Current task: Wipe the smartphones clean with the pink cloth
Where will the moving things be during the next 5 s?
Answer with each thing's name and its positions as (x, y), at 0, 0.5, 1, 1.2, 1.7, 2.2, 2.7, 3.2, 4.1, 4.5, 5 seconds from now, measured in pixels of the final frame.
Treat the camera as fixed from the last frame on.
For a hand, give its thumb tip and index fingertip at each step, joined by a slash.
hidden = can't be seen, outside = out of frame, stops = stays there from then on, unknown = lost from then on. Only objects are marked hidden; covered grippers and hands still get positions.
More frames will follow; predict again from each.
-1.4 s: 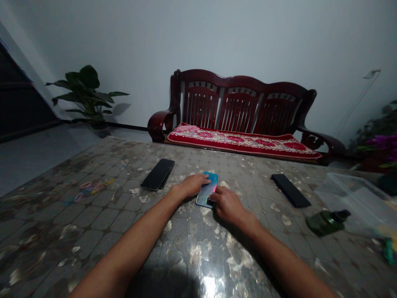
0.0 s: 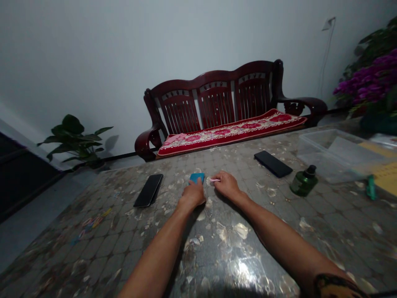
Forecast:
smartphone with blue back: (196, 186) (191, 187) (188, 194) (186, 194) (186, 188) (192, 192) (195, 193) (198, 192) stops
small pink cloth: (215, 180) (210, 183) (195, 186) (193, 185) (202, 176) (210, 177) (208, 182) (210, 183) (210, 184) (204, 188) (208, 183)
left hand: (201, 198)/(199, 182) (189, 197)/(194, 187) (184, 201)/(195, 190) (182, 201)/(194, 190) (179, 197)/(190, 189) (186, 191)/(189, 188) (188, 193)/(189, 182) (186, 185)/(188, 177) (185, 207)/(189, 201) (184, 204)/(189, 199) (185, 203)/(190, 198)
right hand: (216, 181)/(211, 181) (211, 185)/(205, 184) (199, 189)/(192, 187) (197, 188)/(192, 185) (204, 181)/(199, 179) (211, 179)/(206, 177) (211, 184)/(207, 183) (212, 186)/(210, 185) (211, 185)/(210, 185) (204, 190)/(203, 190) (208, 184)/(207, 183)

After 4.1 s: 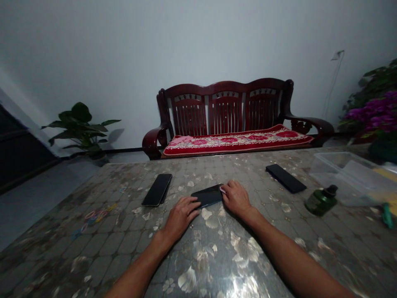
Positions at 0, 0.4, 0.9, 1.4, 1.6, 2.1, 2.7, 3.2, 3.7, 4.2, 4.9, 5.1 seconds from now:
right hand: (224, 192)/(222, 192) (217, 196)/(215, 196) (221, 190)/(219, 190) (223, 188)/(219, 188) (220, 190)/(216, 191) (221, 191)/(216, 191) (220, 190)/(216, 189) (222, 188)/(219, 188) (224, 186)/(220, 186) (225, 187)/(221, 186) (223, 188)/(220, 187) (221, 190)/(217, 190)

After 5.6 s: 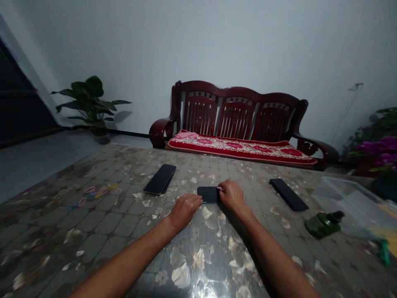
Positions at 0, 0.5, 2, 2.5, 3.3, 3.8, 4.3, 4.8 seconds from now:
small pink cloth: (220, 188) (215, 187) (202, 187) (203, 187) (204, 193) (211, 194) (217, 196) (222, 196)
right hand: (223, 190)/(218, 189) (217, 188)/(214, 188) (203, 187)/(199, 187) (205, 190)/(201, 189) (208, 195)/(204, 195) (214, 197)/(209, 196) (220, 199)/(215, 197) (226, 200)/(220, 198)

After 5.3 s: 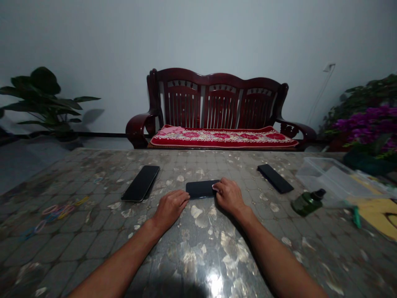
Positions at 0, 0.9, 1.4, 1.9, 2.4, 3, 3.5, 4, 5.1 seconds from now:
small pink cloth: (215, 188) (220, 181) (216, 185) (223, 183) (223, 185) (220, 188) (216, 189) (213, 189) (211, 192)
left hand: (186, 199)/(190, 199) (186, 198)/(189, 198) (187, 199)/(190, 198) (190, 204)/(193, 189) (194, 199)/(199, 184) (194, 199)/(197, 186) (195, 199)/(194, 189) (200, 202)/(194, 193) (195, 212)/(194, 202)
right hand: (220, 190)/(215, 189) (221, 184)/(217, 183) (219, 187)/(214, 187) (227, 185)/(221, 183) (226, 187)/(221, 186) (223, 190)/(218, 189) (220, 191)/(214, 190) (217, 191)/(211, 190) (214, 193)/(209, 193)

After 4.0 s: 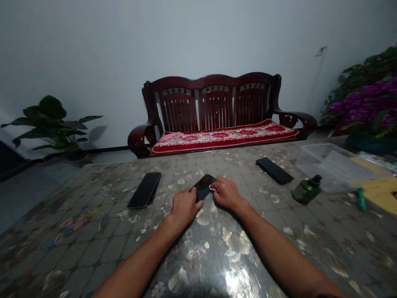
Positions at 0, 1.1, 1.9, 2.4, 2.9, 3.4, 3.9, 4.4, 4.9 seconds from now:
left hand: (201, 202)/(194, 194) (196, 212)/(195, 203) (205, 208)/(198, 203) (195, 189)/(204, 184) (196, 184)/(210, 177) (188, 192)/(197, 178) (185, 201)/(188, 190) (193, 203)/(188, 194) (192, 208)/(194, 194)

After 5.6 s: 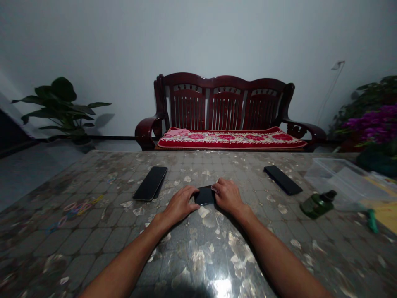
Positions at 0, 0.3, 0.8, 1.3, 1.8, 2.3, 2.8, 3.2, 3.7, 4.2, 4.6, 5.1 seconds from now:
small pink cloth: (214, 189) (219, 185) (216, 187) (215, 188) (215, 189) (216, 190) (221, 191) (227, 187) (226, 189) (228, 189) (225, 195) (222, 198)
right hand: (217, 190)/(214, 190) (221, 187)/(219, 187) (218, 188)/(216, 189) (218, 190)/(215, 190) (219, 191)/(216, 191) (219, 193)/(216, 193) (223, 193)/(220, 193) (230, 189)/(227, 189) (229, 191)/(226, 190) (231, 190)/(228, 190) (229, 195)/(226, 195) (226, 198)/(223, 199)

